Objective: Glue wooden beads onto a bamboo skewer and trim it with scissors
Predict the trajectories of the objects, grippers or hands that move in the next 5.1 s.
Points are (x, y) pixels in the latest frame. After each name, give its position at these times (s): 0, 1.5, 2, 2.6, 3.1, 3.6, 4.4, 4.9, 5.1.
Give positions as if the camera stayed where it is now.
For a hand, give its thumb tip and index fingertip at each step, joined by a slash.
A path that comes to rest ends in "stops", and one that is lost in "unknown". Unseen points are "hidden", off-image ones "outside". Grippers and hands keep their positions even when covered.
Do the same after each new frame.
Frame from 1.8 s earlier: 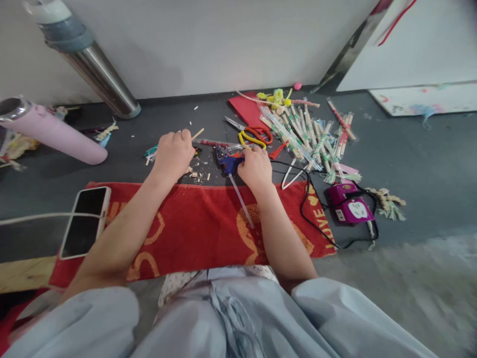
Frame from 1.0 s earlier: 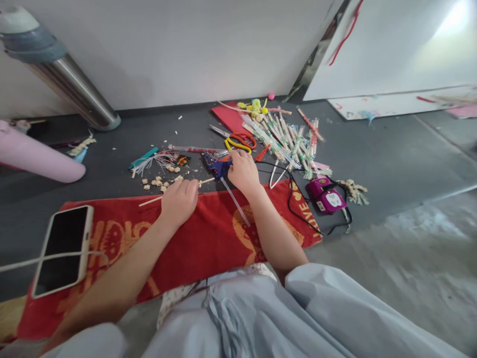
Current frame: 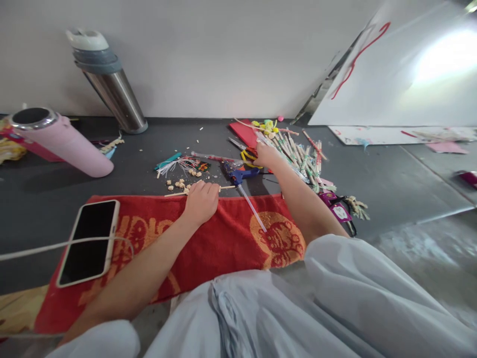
bamboo skewer: (200, 191) (200, 193) (194, 194) (189, 191) (192, 191) stops
scissors with yellow and red handles: (245, 151) hidden (243, 166) (230, 181) (231, 183) (232, 182) (231, 187) stops
left hand: (216, 191)/(216, 193) (216, 192)/(216, 192) (206, 186)/(207, 183) (198, 184)/(199, 180) (201, 184)/(201, 181) (201, 184)/(202, 179) stops

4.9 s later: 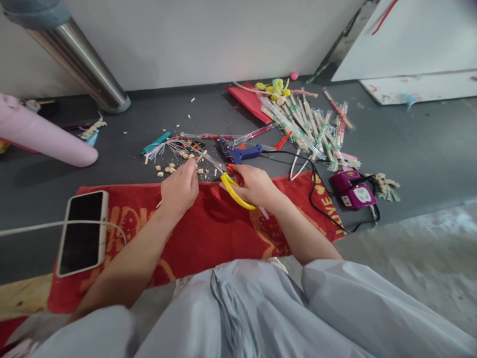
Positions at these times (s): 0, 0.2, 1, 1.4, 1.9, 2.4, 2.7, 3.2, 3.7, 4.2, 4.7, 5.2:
scissors with yellow and red handles: (225, 172) (226, 172) (224, 169) (228, 166) (231, 162) (228, 168) (225, 172) stops
blue hot glue gun: (240, 154) (240, 154) (240, 154) (243, 147) (248, 140) stops
right hand: (218, 185)/(229, 179) (221, 184)/(228, 172) (220, 181)/(225, 168) (225, 178)/(229, 162) (229, 172)/(232, 159) (224, 180)/(229, 166) (219, 182)/(231, 181) (216, 183)/(225, 170) (217, 182)/(226, 169) (216, 181)/(229, 175) (217, 183)/(232, 177) (216, 182)/(232, 177)

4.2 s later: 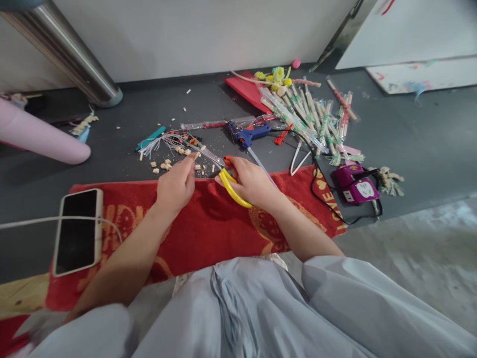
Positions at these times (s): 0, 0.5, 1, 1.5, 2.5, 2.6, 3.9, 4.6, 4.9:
left hand: (192, 166)/(196, 155) (193, 167)/(197, 157) (194, 167)/(198, 161) (194, 170)/(200, 164) (194, 169)/(201, 161) (194, 169)/(201, 161) (195, 171)/(203, 163) (195, 172)/(203, 168) (197, 171)/(204, 162)

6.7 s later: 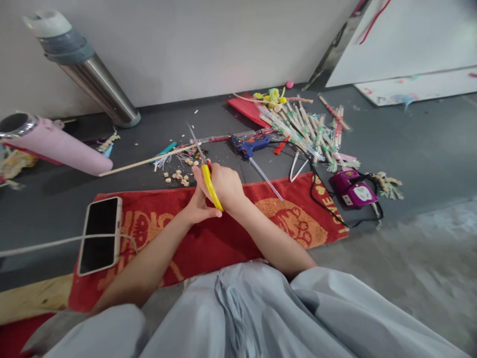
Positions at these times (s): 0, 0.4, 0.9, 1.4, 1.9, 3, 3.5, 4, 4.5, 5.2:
bamboo skewer: (154, 159) (147, 165) (146, 164) (175, 155) (181, 176) (180, 180) (175, 175) (153, 161) stops
scissors with yellow and red handles: (204, 164) (204, 168) (204, 167) (220, 158) (215, 168) (214, 170) (214, 168) (219, 160) (212, 159) (209, 159)
left hand: (217, 215)/(213, 168) (222, 218)/(212, 169) (221, 215)/(210, 166) (214, 192)/(207, 164) (195, 174)/(193, 160) (186, 172)/(192, 169) (191, 175)/(191, 163) (221, 199)/(213, 167) (233, 209)/(216, 167) (231, 205)/(213, 164)
right hand: (191, 166)/(209, 176) (193, 172)/(209, 177) (193, 172)/(209, 175) (212, 163)/(226, 168) (208, 173)/(222, 168) (200, 179)/(218, 166) (201, 171)/(220, 170) (208, 160)/(215, 182) (202, 164)/(211, 180) (201, 167)/(211, 181)

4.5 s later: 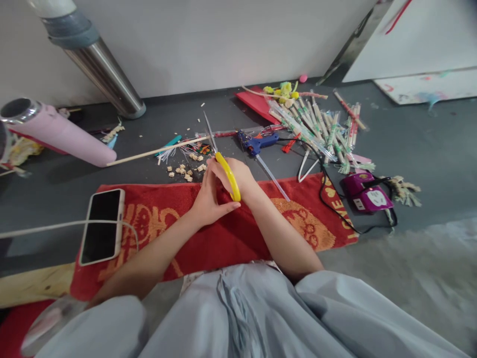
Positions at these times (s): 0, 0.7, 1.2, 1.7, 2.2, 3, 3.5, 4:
bamboo skewer: (159, 151) (157, 152) (157, 152) (158, 151) (158, 152) (180, 153) (184, 162) (185, 165)
scissors with yellow and red handles: (218, 154) (214, 154) (214, 154) (213, 154) (213, 155) (223, 151) (226, 154) (227, 154)
left hand: (237, 208)/(221, 163) (235, 204)/(218, 159) (235, 205)/(220, 161) (234, 207)/(218, 162) (232, 208)/(217, 164) (198, 170)/(190, 147) (191, 163)/(193, 157) (191, 164)/(193, 157)
right hand: (207, 159)/(215, 176) (206, 162)/(215, 177) (203, 159)/(214, 177) (200, 158)/(213, 178) (205, 170)/(214, 175) (219, 161)/(229, 150) (220, 162)/(229, 153) (215, 164)/(228, 153)

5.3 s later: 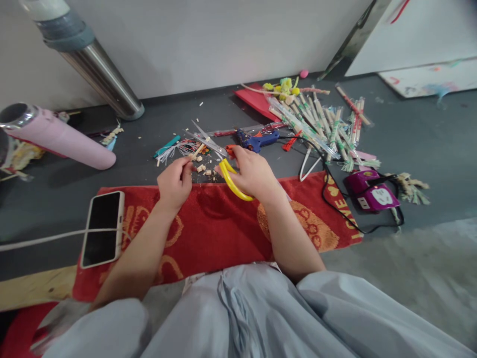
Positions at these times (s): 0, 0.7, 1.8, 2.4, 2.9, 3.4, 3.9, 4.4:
bamboo skewer: (184, 166) (140, 154) (148, 155) (148, 155) (180, 156) (184, 168) (184, 172) (183, 172)
scissors with yellow and red handles: (225, 155) (216, 156) (209, 158) (209, 158) (223, 150) (224, 153) stops
left hand: (191, 164)/(193, 158) (218, 193)/(214, 160) (226, 210)/(216, 162) (226, 212)/(214, 161) (214, 185)/(204, 160) (191, 164)/(191, 156) (190, 166)/(195, 158) (189, 164)/(195, 158)
right hand: (214, 165)/(227, 157) (204, 160)/(210, 178) (195, 165)/(209, 176) (196, 166)/(209, 174) (215, 158)/(227, 157) (214, 161)/(228, 149) (209, 174)/(226, 155) (208, 173)/(226, 155)

